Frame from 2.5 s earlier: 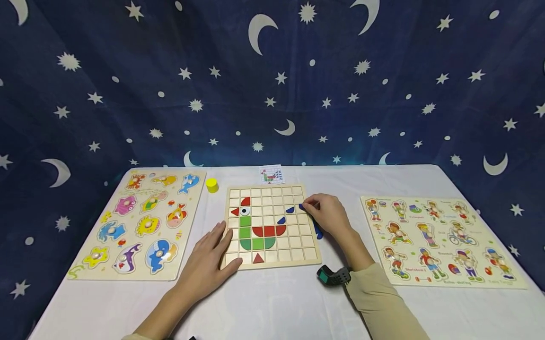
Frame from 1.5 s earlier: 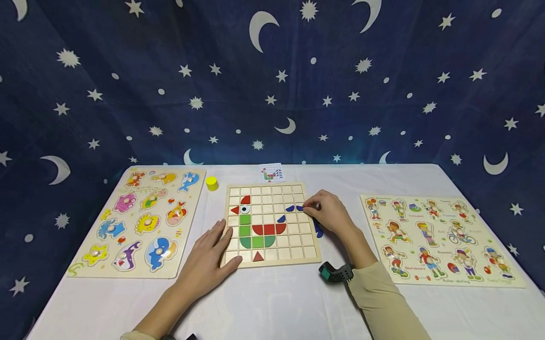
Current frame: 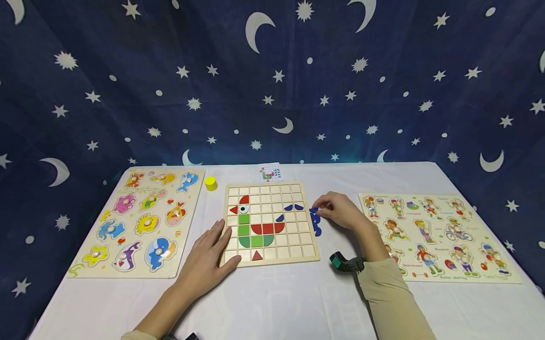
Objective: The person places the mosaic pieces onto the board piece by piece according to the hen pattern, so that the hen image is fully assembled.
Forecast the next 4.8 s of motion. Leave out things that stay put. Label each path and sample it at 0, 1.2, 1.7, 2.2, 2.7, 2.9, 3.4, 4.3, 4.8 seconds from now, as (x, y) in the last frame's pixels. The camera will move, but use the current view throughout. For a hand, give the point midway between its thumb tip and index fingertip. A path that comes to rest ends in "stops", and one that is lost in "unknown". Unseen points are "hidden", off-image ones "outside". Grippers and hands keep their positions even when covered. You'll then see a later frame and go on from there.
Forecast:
blue half-round mosaic piece: (314, 210) (308, 205) (291, 211) (290, 217) stops
right hand: (317, 212) (311, 206) (295, 211) (293, 216) (292, 217) (292, 217) (290, 219) (304, 208) (316, 216)

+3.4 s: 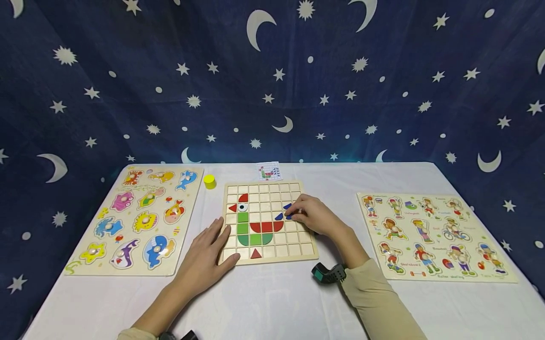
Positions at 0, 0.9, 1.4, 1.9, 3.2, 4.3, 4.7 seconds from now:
blue half-round mosaic piece: hidden hidden (314, 215) (316, 216) (321, 213) (299, 214) (298, 215)
right hand: (290, 217) (304, 207) (315, 215) (318, 219) (324, 215) (303, 216) (302, 218)

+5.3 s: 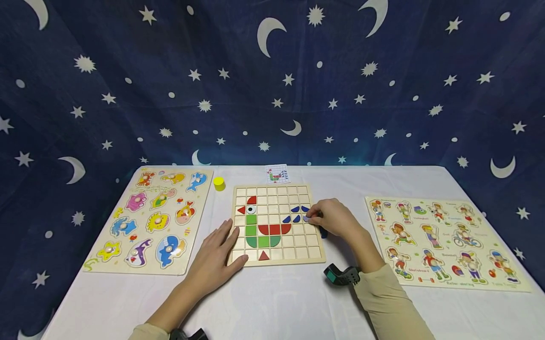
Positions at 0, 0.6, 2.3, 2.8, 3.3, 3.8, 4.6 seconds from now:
blue half-round mosaic piece: hidden hidden (321, 215) (318, 216) (302, 224) (298, 229) (298, 229)
right hand: (310, 221) (310, 222) (322, 219) (323, 215) (304, 223) (301, 230) (298, 233)

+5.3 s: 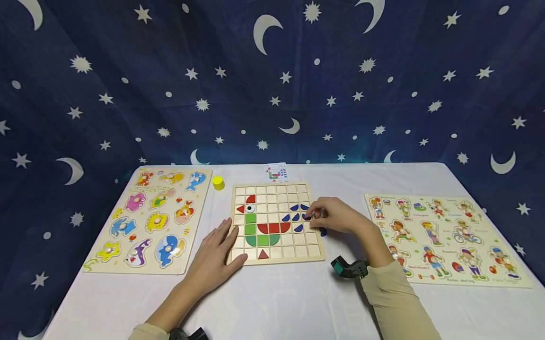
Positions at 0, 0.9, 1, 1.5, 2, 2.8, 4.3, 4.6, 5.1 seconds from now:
blue half-round mosaic piece: hidden (321, 226) (321, 226) (322, 225) (323, 223) (320, 221) (308, 227) stops
right hand: (311, 224) (324, 228) (324, 228) (324, 228) (326, 226) (323, 220) (314, 229) (314, 229) (329, 229)

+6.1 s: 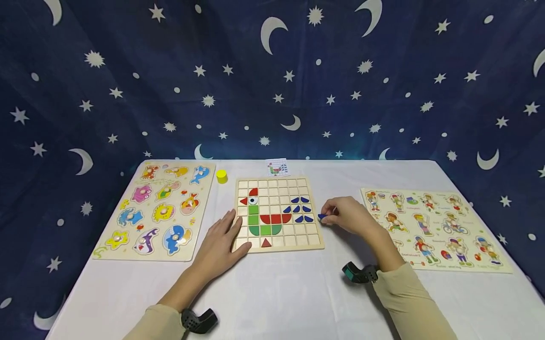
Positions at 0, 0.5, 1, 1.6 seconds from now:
blue half-round mosaic piece: (322, 216) (311, 228) stops
right hand: (325, 221) (314, 232) (314, 233) (311, 227)

